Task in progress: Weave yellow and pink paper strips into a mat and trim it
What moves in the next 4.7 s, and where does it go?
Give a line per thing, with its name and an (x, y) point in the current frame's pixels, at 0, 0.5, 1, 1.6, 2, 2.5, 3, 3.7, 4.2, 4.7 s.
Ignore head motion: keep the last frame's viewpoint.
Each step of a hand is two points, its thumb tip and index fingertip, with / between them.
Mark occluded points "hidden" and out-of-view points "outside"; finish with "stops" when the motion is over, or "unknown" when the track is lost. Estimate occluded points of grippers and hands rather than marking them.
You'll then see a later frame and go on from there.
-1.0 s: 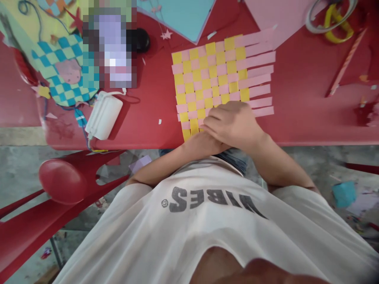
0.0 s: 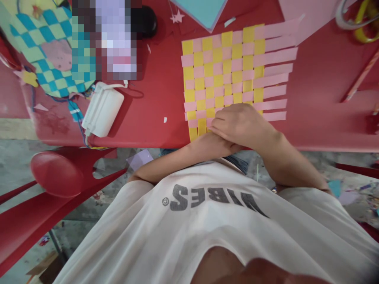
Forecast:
yellow and pink woven paper mat: (228, 76) (231, 82) stops
small piece of double-sided tape: hidden hidden (259, 160) (258, 169) (257, 164) (234, 159) (231, 164) (233, 153) (234, 150) (234, 149)
left hand: (236, 146)/(246, 141) (242, 161)/(251, 148) (230, 193)/(258, 149) (222, 221)/(255, 166) (211, 212)/(251, 162) (196, 188)/(241, 164) (184, 192)/(233, 153) (190, 192)/(235, 153) (179, 178)/(236, 152) (174, 174)/(235, 152)
right hand: (214, 123)/(223, 131) (274, 129)/(265, 127) (255, 163)/(251, 157) (256, 178)/(249, 173) (252, 177)/(244, 166) (242, 170)/(232, 158) (234, 160)/(240, 167) (223, 158)/(234, 163) (226, 156)/(240, 156) (226, 153)/(236, 155)

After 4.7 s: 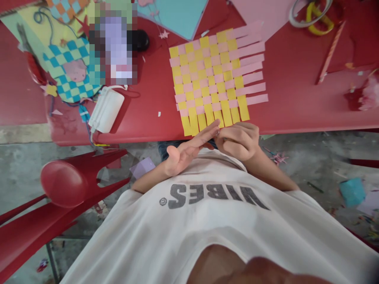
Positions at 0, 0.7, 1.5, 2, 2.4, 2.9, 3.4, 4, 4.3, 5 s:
small piece of double-sided tape: (219, 129) (220, 131) (217, 130) (219, 136) (206, 128) (208, 132) (207, 134) (199, 135) (194, 138) (181, 137)
left hand: (162, 148)/(219, 130) (167, 148)/(221, 131) (162, 150)/(220, 132) (169, 146)/(220, 139) (146, 126)/(202, 128) (157, 131)/(205, 137) (166, 142)/(206, 139) (196, 142)/(191, 132) (190, 140)/(190, 144) (180, 136)/(177, 133)

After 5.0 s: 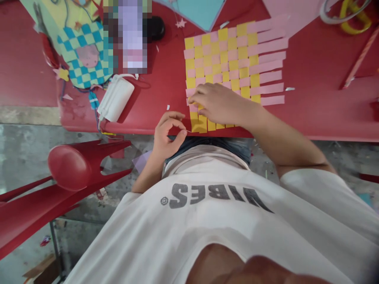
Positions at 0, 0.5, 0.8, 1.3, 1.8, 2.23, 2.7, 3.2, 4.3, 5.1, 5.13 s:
small piece of double-sided tape: (189, 132) (187, 120) (185, 112) (184, 107) (184, 108) (184, 108) (184, 109) hidden (187, 112) hidden hidden
left hand: (187, 131)/(184, 128) (184, 119)/(181, 111) (181, 112)/(180, 107) (179, 110)/(180, 105) (179, 111)/(181, 105) (180, 110)/(180, 105) (181, 110)/(182, 106) (187, 126)/(191, 119) (184, 112)/(185, 111) (188, 109)/(189, 107) (188, 110)/(189, 107)
right hand: (192, 112)/(191, 106) (194, 110)/(191, 107) (194, 110)/(191, 108) (193, 111)/(191, 108) (193, 110)/(191, 107) (192, 109)/(189, 106) (187, 112)/(187, 104) (193, 109)/(188, 104) (196, 109)/(192, 107) (197, 105)/(195, 106) (197, 105)/(195, 106)

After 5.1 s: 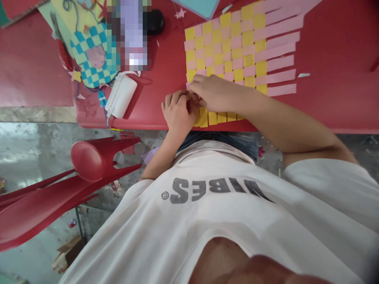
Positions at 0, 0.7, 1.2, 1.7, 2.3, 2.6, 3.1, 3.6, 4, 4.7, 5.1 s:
left hand: (190, 104)/(191, 102) (197, 106)/(196, 104) (198, 108)/(197, 103) (193, 105)/(195, 105) (194, 109)/(190, 97) (193, 112)/(191, 107) (193, 112)/(191, 105) (192, 112)/(191, 105) (191, 113)/(195, 103) (206, 118)/(213, 103) (230, 132)/(242, 110)
right hand: (199, 99)/(196, 100) (200, 100)/(196, 100) (201, 100)/(196, 100) (201, 98)/(191, 101) (198, 100)/(194, 104) (195, 100)/(194, 104) (194, 100)/(195, 103) (195, 99)/(196, 102) (204, 69)/(202, 74) (279, 103)/(287, 91) (264, 109)/(267, 89)

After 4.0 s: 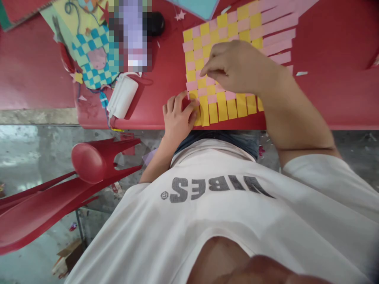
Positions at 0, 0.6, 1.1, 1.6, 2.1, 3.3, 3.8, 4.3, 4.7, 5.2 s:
yellow and pink woven paper mat: (229, 63) (230, 62) (230, 62) (230, 63) (230, 63) (224, 62) (227, 66) (223, 68) (224, 70) (221, 76)
left hand: (192, 112)/(196, 103) (207, 117)/(213, 102) (230, 131)/(242, 109) (231, 131)/(242, 110) (231, 130)/(240, 111) (233, 106)/(244, 88) (239, 77)/(250, 50) (239, 77)/(247, 53) (239, 76)/(245, 55) (235, 75)/(244, 55)
right hand: (204, 69)/(202, 74) (279, 101)/(286, 89) (263, 108)/(266, 88) (262, 109)/(266, 86) (263, 110)/(267, 91) (266, 95)/(266, 88) (263, 98)/(264, 99) (255, 102)/(258, 99) (255, 103)/(258, 98) (349, 32)/(345, 36)

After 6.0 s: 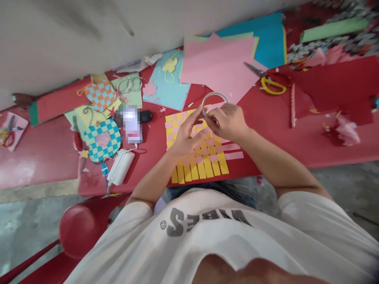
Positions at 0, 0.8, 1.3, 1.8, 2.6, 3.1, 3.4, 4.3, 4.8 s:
white tape roll: (215, 106) (211, 116) (203, 120) (252, 84) (232, 95) stops
small piece of double-sided tape: hidden hidden (201, 128) (183, 112) (205, 125) (210, 124) stops
left hand: (205, 128)/(204, 103) (201, 126)/(202, 114) (202, 124)/(199, 129) (181, 111)/(181, 112) (199, 139)/(207, 125) (198, 138)/(207, 122) (198, 139)/(208, 125) stops
right hand: (205, 117)/(210, 120) (203, 123)/(212, 128) (204, 128)/(208, 136) (243, 86)/(249, 88) (210, 126)/(211, 132) (210, 128)/(217, 129) (210, 127)/(217, 128) (210, 129)/(219, 130) (210, 130)/(220, 131)

